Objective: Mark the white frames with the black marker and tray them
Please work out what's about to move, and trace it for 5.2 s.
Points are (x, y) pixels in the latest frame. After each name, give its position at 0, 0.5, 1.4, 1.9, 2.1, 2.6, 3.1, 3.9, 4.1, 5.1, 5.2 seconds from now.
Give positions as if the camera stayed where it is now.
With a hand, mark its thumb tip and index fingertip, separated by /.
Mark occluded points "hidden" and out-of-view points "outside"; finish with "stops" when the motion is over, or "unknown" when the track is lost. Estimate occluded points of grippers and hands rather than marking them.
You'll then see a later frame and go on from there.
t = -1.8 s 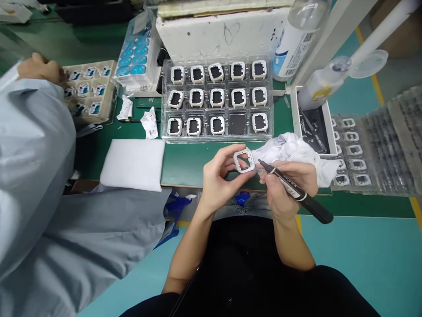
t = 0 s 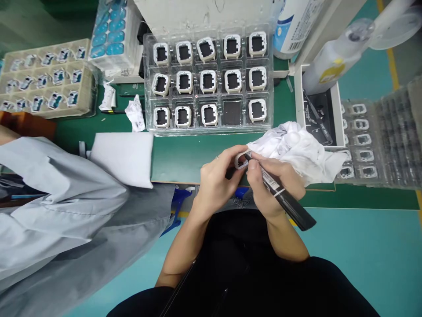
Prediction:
black marker: (282, 195) (286, 192) (285, 191) (291, 192) (287, 192) (288, 192) (287, 193) (290, 204) (289, 204) (299, 207) (299, 208)
left hand: (243, 164)/(248, 150) (244, 164)/(248, 149) (244, 164)/(248, 150) (249, 167)/(246, 147) (247, 166)/(247, 148) (246, 165)/(248, 149) (246, 165)/(248, 149) (252, 168)/(245, 147) (249, 166)/(244, 148) (251, 119)/(253, 104) (249, 116)/(254, 101)
right hand: (248, 163)/(252, 161) (248, 160)/(250, 161) (249, 158)/(252, 159) (251, 163)/(257, 164) (250, 161)/(254, 163) (250, 162)/(254, 162) (250, 162)/(255, 163) (254, 171)/(259, 168) (253, 171)/(258, 167) (273, 173)/(280, 175) (274, 173)/(280, 175)

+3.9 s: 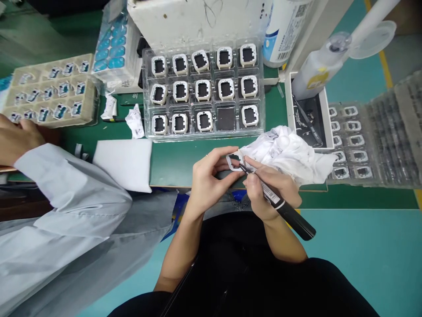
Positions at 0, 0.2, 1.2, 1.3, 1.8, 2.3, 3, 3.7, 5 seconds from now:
black marker: (280, 204) (278, 204) (288, 207) (288, 208) (289, 206) (285, 203) (276, 196) (276, 198) (265, 201)
white square frame: (235, 161) (235, 162) hidden hidden hidden (224, 118) stops
white square frame: (249, 115) (249, 115) (248, 116) (250, 116) (231, 139) (230, 159) (234, 163) stops
left hand: (246, 171)/(239, 150) (243, 169)/(238, 151) (245, 123)/(247, 110) (244, 121)/(247, 107) (232, 152)/(236, 123) (239, 171)/(236, 149) (242, 171)/(239, 153) (249, 175)/(233, 157) (241, 167)/(240, 158)
right hand: (246, 174)/(249, 171) (245, 173)/(249, 170) (264, 175)/(269, 177) (264, 175)/(270, 177) (263, 177)/(273, 178) (254, 176)/(265, 175) (241, 168)/(248, 171) (239, 169)/(245, 169) (240, 166)/(240, 167)

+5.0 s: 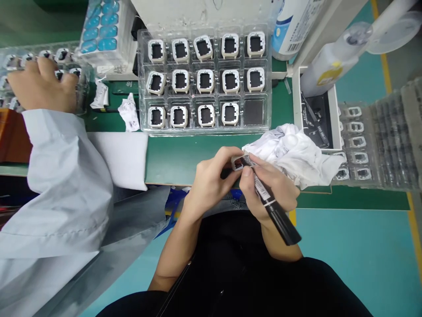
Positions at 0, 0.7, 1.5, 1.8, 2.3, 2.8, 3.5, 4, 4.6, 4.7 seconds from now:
black marker: (272, 204) (268, 206) (274, 203) (279, 200) (278, 197) (278, 198) (279, 201) (284, 206) stops
left hand: (245, 167)/(244, 157) (244, 167)/(245, 157) (244, 167)/(245, 158) (251, 170)/(241, 154) (254, 173)/(241, 156) (249, 171)/(241, 155) (254, 174)/(241, 154) (256, 181)/(243, 152) (257, 178)/(242, 153) (256, 177)/(241, 154)
right hand: (244, 165)/(245, 167) (244, 166)/(243, 171) (248, 164)/(245, 168) (249, 163)/(249, 167) (248, 162)/(249, 165) (247, 162)/(249, 163) (248, 164)/(250, 166) (249, 169)/(252, 170) stops

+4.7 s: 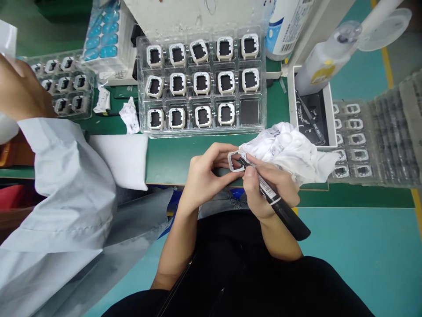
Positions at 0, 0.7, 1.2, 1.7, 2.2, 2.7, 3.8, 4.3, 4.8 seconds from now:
black marker: (276, 201) (274, 196) (276, 195) (286, 197) (300, 205) (295, 200) (291, 204) (279, 195) (277, 195)
white square frame: (237, 160) (237, 161) (239, 162) (238, 160) (238, 139) (249, 113) stops
white square frame: (154, 86) (154, 86) (154, 86) (154, 86) (154, 86) hidden (219, 148) (235, 160) (235, 159)
left hand: (252, 175)/(238, 153) (250, 172)/(239, 155) (245, 168)/(241, 156) (253, 180)/(239, 150) (247, 150)/(239, 122) (207, 89)/(195, 78) (237, 161)/(220, 135) (242, 166)/(240, 151) (239, 165)/(240, 152)
right hand: (246, 166)/(248, 167) (245, 161)/(246, 164) (247, 159)/(246, 164) (250, 165)/(256, 169) (273, 171)/(278, 174) (269, 169)/(278, 171) (261, 170)/(270, 172) (244, 165)/(250, 166) (242, 163)/(246, 166)

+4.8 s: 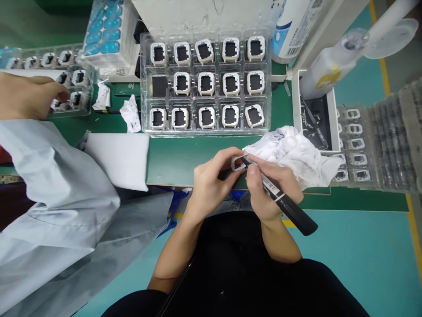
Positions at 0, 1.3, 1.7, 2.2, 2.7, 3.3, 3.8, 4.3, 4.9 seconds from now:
black marker: (282, 199) (277, 196) (274, 199) (270, 199) (275, 201) (281, 199) (279, 198) (278, 198) (287, 195)
left hand: (243, 167)/(244, 155) (244, 169)/(244, 156) (242, 168)/(245, 156) (241, 168)/(245, 157) (249, 174)/(242, 153) (246, 169)/(245, 156) stops

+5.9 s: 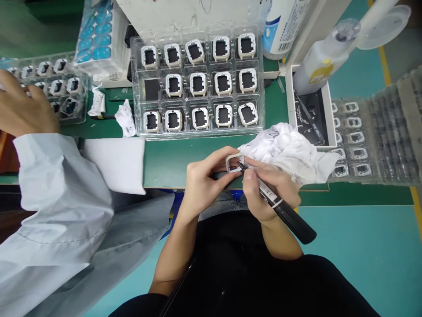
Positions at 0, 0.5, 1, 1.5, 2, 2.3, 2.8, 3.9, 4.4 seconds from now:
black marker: (279, 205) (275, 201) (275, 199) (278, 200) (278, 208) (279, 210) (290, 205) (225, 159) (231, 160)
white square frame: (235, 163) (236, 163) (236, 163) (234, 163) (233, 163) (233, 163) (233, 161) (154, 94) (162, 87)
left hand: (245, 172)/(239, 155) (238, 167)/(241, 156) (237, 167)/(242, 156) (245, 172)/(240, 157) (250, 182)/(238, 154) (250, 183)/(239, 155) (245, 176)/(236, 153) (158, 113)/(137, 97) (199, 99)/(168, 90)
right hand: (242, 168)/(246, 170) (243, 166)/(244, 168) (244, 164)/(245, 167) (246, 165)/(246, 170) (242, 173)/(243, 175) (243, 176)/(245, 176) (266, 173)/(280, 168) (227, 140)/(222, 143) (227, 140)/(227, 146)

